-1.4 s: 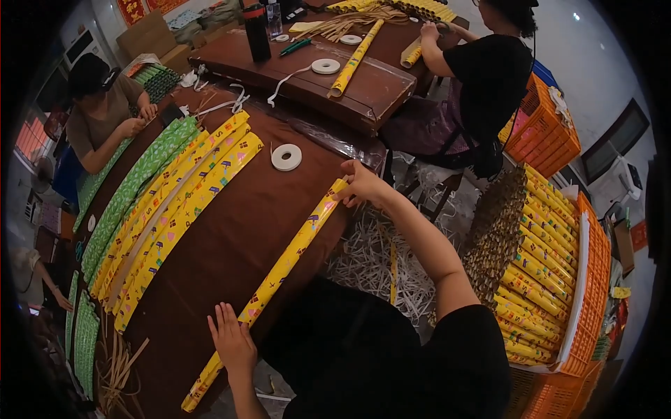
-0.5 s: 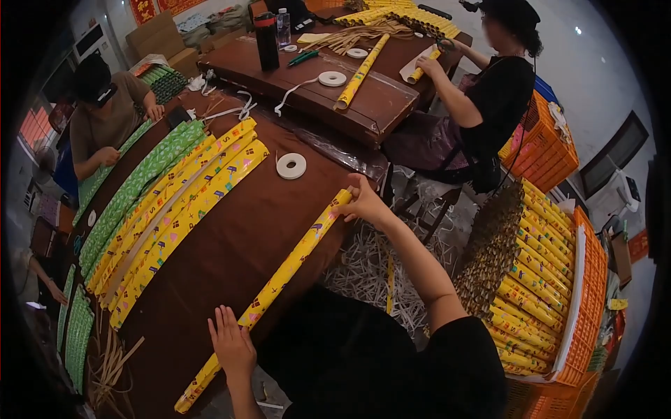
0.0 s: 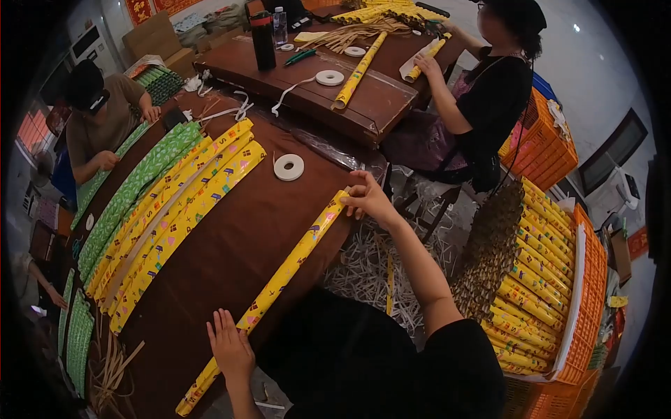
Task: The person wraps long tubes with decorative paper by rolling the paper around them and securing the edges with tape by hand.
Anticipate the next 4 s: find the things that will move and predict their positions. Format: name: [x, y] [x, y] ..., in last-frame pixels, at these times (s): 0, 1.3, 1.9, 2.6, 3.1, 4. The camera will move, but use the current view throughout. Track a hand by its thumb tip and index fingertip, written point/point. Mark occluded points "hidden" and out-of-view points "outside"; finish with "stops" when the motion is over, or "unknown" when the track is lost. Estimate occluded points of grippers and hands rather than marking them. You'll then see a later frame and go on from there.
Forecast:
yellow patterned paper-wrapped tube: [274, 286] [276, 282] [256, 311] [233, 343] [227, 349] [238, 334]
right hand: [343, 202]/[348, 177] [343, 197]/[348, 180] [285, 289]/[265, 269] [284, 269]/[275, 261] [282, 268]/[275, 261] [220, 407]/[193, 380]

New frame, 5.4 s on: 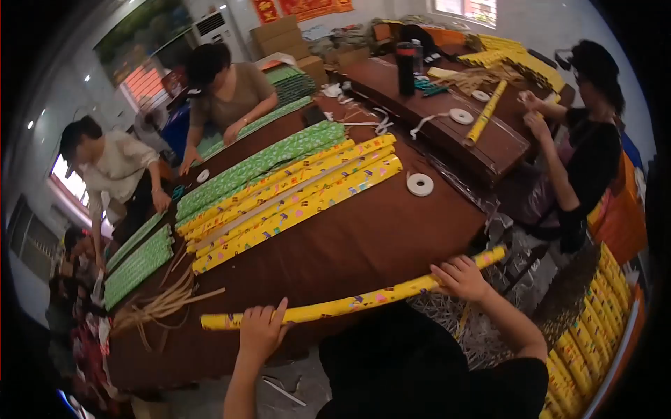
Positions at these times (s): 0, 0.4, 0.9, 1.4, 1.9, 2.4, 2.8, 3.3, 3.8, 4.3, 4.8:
yellow patterned paper-wrapped tube: [354, 304] [379, 283] [413, 286] [424, 183] [511, 171] [459, 184] [466, 166] [477, 107] [482, 101] [486, 110] [486, 110]
left hand: [289, 322]/[285, 300] [366, 293]/[378, 278] [401, 292]/[405, 281] [456, 266]/[469, 248] [419, 346]/[424, 302] [414, 297]/[413, 281] [433, 265]/[436, 252] [392, 248]/[398, 247] [396, 250]/[402, 249] [396, 250]/[402, 249] [395, 283]/[397, 275]
right hand: [436, 287]/[432, 266] [453, 317]/[455, 306] [442, 319]/[448, 307] [446, 287]/[459, 278] [441, 286]/[451, 275] [436, 247]/[435, 230] [438, 223]/[465, 201] [452, 125]/[476, 113] [463, 111]/[477, 106] [434, 112]/[438, 107] [325, 223]/[315, 198]

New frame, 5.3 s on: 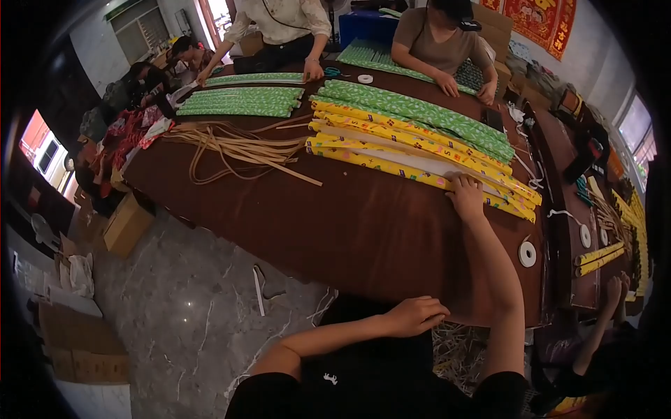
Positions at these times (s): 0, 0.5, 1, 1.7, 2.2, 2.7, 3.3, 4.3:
yellow patterned paper-wrapped tube: [425, 173] [429, 194] [436, 265] [427, 282] [427, 291] [435, 297] [443, 291] [441, 295]
left hand: [441, 319]/[447, 314] [414, 238]/[422, 223] [378, 262]/[394, 241] [363, 274]/[374, 255] [367, 278]/[379, 260] [377, 291]/[390, 275] [376, 290]/[390, 276] [395, 290]/[409, 278]
right hand: [448, 194]/[453, 178] [458, 209]/[458, 196] [450, 275]/[452, 261] [445, 296]/[448, 283] [438, 305]/[445, 291] [449, 305]/[456, 301] [451, 307]/[458, 298] [458, 303]/[462, 294]

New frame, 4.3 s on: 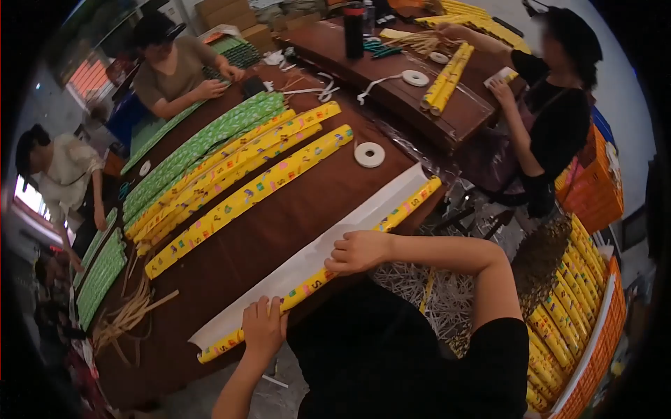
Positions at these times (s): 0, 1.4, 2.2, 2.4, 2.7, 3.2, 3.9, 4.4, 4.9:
yellow patterned paper-wrapped tube: [325, 273] [289, 291] [286, 295] [284, 298] [286, 295] [292, 293] [304, 285] [298, 289] [285, 299]
white tape roll: [369, 154] [369, 154] [363, 148] [269, 206] [208, 321] [212, 321] [217, 325] [216, 338] [224, 325]
left hand: [285, 313]/[278, 297] [290, 306]/[277, 292] [290, 304]/[275, 291] [290, 306]/[277, 295] [291, 307]/[277, 293] [289, 309]/[275, 298] [203, 340]/[201, 334] [203, 346]/[201, 345] [201, 352]/[199, 353]
right hand: [340, 268]/[333, 261] [336, 226]/[328, 207] [364, 153]/[373, 148] [290, 211]/[289, 207] [207, 306]/[208, 314] [207, 306]/[208, 318] [213, 315]/[217, 323] [229, 338]/[232, 335] [226, 336]/[228, 330]

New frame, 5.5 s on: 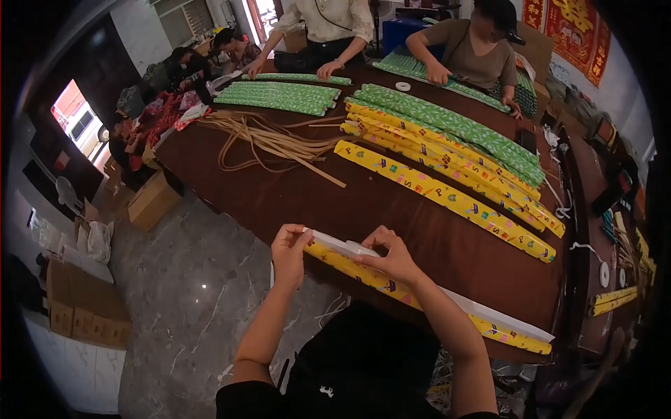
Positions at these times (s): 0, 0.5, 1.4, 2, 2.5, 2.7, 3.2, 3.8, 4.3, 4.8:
white tape roll: [363, 250] [362, 260] [372, 261] [374, 260] [374, 261] [372, 261] [372, 262] [369, 259] [434, 277] [443, 293]
left hand: [308, 231]/[303, 229] [308, 237]/[305, 231] [315, 234]/[310, 235] [321, 231]/[314, 231] [321, 232]/[314, 232] [321, 232]/[315, 232] [320, 232]/[312, 231] [355, 267]/[358, 259] stops
right hand: [355, 261]/[363, 252] [363, 254]/[367, 261] [363, 265]/[359, 258] [364, 262]/[364, 257] [367, 261]/[368, 257] [367, 262]/[372, 260] [366, 263]/[372, 260] [366, 262]/[373, 253] [423, 275]/[436, 264] [434, 286]/[450, 281]

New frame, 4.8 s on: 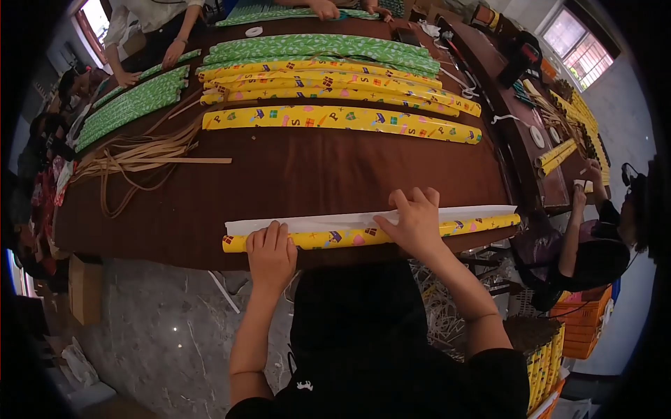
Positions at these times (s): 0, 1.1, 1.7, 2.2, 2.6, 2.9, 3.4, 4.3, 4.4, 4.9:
yellow patterned paper-wrapped tube: [377, 234] [379, 233] [384, 232] [389, 233] [398, 233] [402, 233] [403, 232] [421, 234] [423, 234] [430, 232]
white tape roll: [393, 219] [386, 216] [387, 216] [456, 211] [465, 213] [462, 210] [459, 211] [465, 212] [483, 210] [505, 209]
left hand: [290, 241]/[284, 225] [310, 237]/[297, 221] [380, 232]/[372, 223] [375, 235]/[369, 220] [374, 236]/[369, 219] [374, 236]/[369, 219] [385, 237]/[377, 219] [448, 231]/[446, 214] stops
right hand: [379, 216]/[394, 204] [375, 213]/[386, 194] [377, 213]/[386, 194] [440, 213]/[457, 200] [451, 211]/[472, 200] [450, 208]/[469, 195] [448, 209]/[464, 196] [456, 213]/[471, 201] [473, 213]/[487, 201] [494, 210]/[509, 200]

